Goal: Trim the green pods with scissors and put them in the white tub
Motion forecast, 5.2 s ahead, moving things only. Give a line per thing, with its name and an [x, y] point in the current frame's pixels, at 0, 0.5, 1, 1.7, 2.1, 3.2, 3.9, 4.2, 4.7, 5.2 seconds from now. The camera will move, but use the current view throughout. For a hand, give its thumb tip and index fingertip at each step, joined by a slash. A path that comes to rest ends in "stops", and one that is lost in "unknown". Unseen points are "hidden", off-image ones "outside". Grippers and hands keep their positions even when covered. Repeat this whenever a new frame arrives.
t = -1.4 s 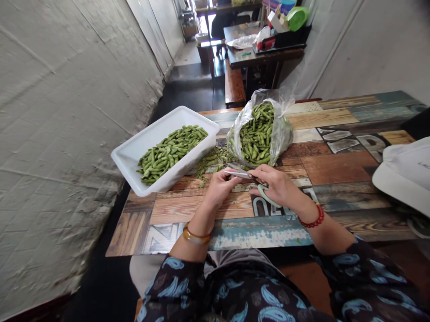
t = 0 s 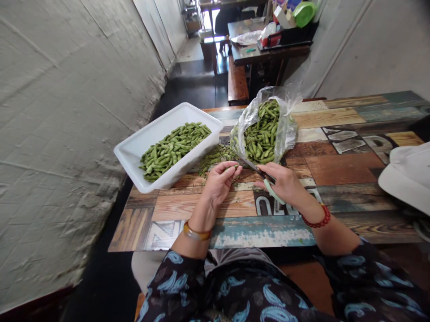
scissors with pale green handles: [263, 177] [258, 178] [258, 177] [258, 178] [258, 178] [259, 178] [261, 176] [274, 171] [288, 165] [289, 167]
left hand: [239, 168]/[235, 164] [240, 169]/[238, 168] [235, 165]/[233, 167] [246, 173]/[244, 171] [245, 173]/[242, 175] [243, 170]/[236, 171] [180, 132]/[180, 133] [221, 136]/[223, 130] [277, 144]/[282, 118] [273, 143]/[277, 126]
right hand: [256, 182]/[254, 170] [253, 188]/[249, 172] [253, 188]/[248, 172] [254, 188]/[249, 173] [254, 188]/[249, 174] [253, 187]/[251, 173] [255, 184]/[253, 170] [260, 177]/[262, 161] [272, 167]/[274, 151] [272, 166]/[273, 151]

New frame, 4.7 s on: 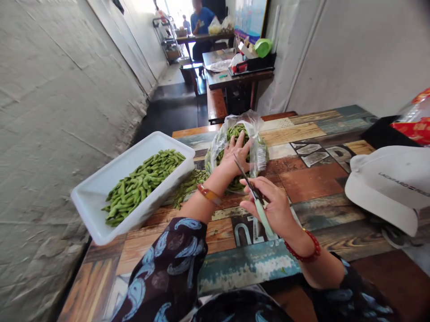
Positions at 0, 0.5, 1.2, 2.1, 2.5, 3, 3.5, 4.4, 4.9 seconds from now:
scissors with pale green handles: [255, 197] [256, 199] [261, 187] [237, 202] [255, 190] [274, 212] [239, 207] [247, 186] [248, 186]
large handful of green pods: hidden [231, 158] [224, 179] [211, 203] [228, 199] [215, 208] stops
left hand: [252, 165]/[252, 141] [249, 166]/[249, 148] [238, 179]/[239, 162] [205, 213]/[206, 195] [223, 208]/[225, 193] [217, 240]/[213, 237] [205, 215]/[207, 208] [188, 190]/[194, 184] [195, 195]/[193, 191]
right hand: [239, 201]/[240, 183] [240, 199]/[240, 183] [248, 197]/[248, 179] [229, 210]/[228, 196] [243, 192]/[242, 179] [266, 217]/[266, 203] [223, 213]/[227, 199] [234, 190]/[241, 186] [238, 187]/[241, 186]

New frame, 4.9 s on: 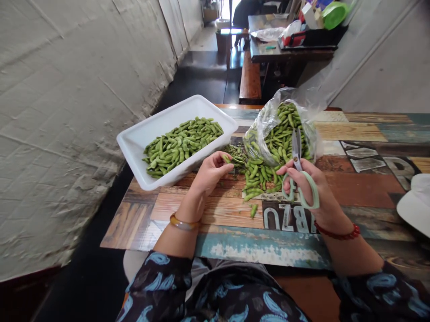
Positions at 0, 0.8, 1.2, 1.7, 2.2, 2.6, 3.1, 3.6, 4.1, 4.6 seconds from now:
scissors with pale green handles: [299, 170] [292, 173] [294, 173] [283, 177] [269, 182] [269, 185] stops
small bunch of green pods: hidden hidden hidden [235, 161] [245, 172] [249, 178] stops
left hand: [235, 166]/[230, 161] [233, 170]/[235, 166] [233, 167]/[235, 164] [239, 164]/[236, 165] [251, 173]/[247, 174] [259, 182]/[258, 180] stops
right hand: [287, 168]/[286, 169] [281, 173]/[280, 173] [284, 174]/[283, 173] [271, 180]/[273, 178] [262, 194]/[261, 177] [261, 196]/[260, 178] [261, 197]/[260, 179] [261, 196]/[260, 181] [260, 199]/[260, 180] [260, 199]/[260, 183]

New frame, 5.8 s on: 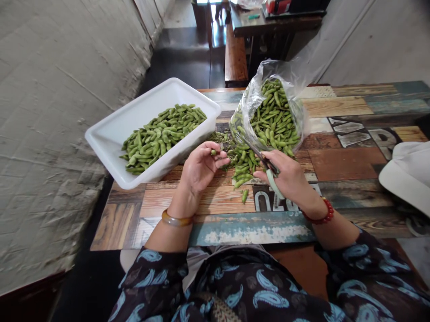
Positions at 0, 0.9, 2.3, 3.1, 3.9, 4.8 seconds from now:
scissors with pale green handles: [267, 166] [262, 165] [253, 171] [260, 166] [257, 169] [273, 161]
small bunch of green pods: [214, 154] hidden [220, 165] [223, 157] [231, 163] [212, 162]
left hand: [216, 148]/[216, 149] [224, 168]/[224, 168] [238, 169]/[237, 170] [233, 157]/[226, 159] [240, 161]/[239, 163] [220, 147]/[217, 155]
right hand: [253, 174]/[256, 158] [253, 175]/[254, 160] [250, 184]/[246, 167] [252, 176]/[253, 161] [249, 182]/[249, 165] [259, 166]/[261, 151]

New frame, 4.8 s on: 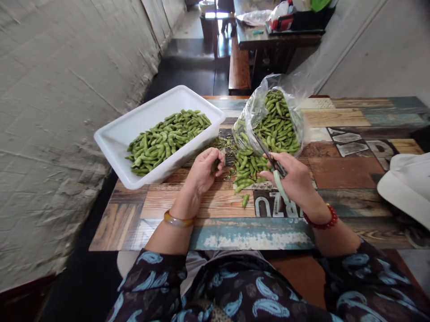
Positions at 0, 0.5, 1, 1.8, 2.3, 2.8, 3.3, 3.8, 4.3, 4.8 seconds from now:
scissors with pale green handles: [274, 166] [264, 172] [261, 170] [256, 175] [257, 175] [260, 171] stops
small bunch of green pods: [216, 165] [237, 164] [236, 163] [230, 168] [230, 168] [229, 165] [232, 166] [226, 166] [232, 173] [234, 162]
left hand: [224, 152]/[221, 159] [246, 166]/[246, 162] [240, 163]/[242, 170] [245, 169]/[247, 175] [243, 168]/[243, 174] [234, 159]/[233, 158] [239, 162]/[237, 163] [239, 161]/[237, 164] [241, 176]/[240, 178] [238, 160]/[237, 167]
right hand: [261, 171]/[263, 157] [255, 178]/[254, 164] [253, 180]/[253, 166] [251, 187]/[249, 170] [252, 185]/[251, 171] [250, 186]/[253, 167] [251, 184]/[253, 168] [253, 181]/[256, 166] stops

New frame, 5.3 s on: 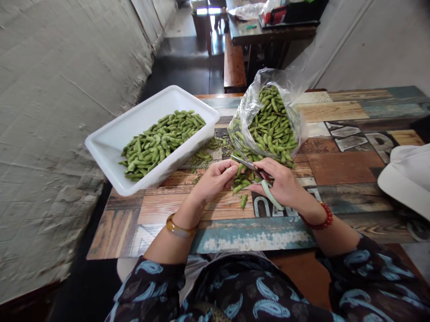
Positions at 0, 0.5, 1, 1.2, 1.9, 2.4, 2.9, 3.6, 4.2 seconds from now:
small bunch of green pods: [234, 167] [224, 167] [223, 166] [223, 166] [223, 166] [222, 166] [226, 168] [227, 169] [223, 168]
left hand: [241, 168]/[241, 175] [239, 166]/[235, 169] [239, 168]/[232, 167] [239, 168]/[233, 168] [240, 169]/[233, 168] [236, 166]/[231, 166] [241, 170]/[241, 167] [234, 158]/[227, 162] [242, 171]/[239, 171]
right hand: [249, 187]/[250, 170] [250, 183]/[251, 168] [248, 188]/[247, 170] [248, 189]/[247, 170] [249, 187]/[248, 170] [251, 184]/[249, 170] [254, 177]/[254, 162] [252, 179]/[253, 164] [249, 190]/[247, 171]

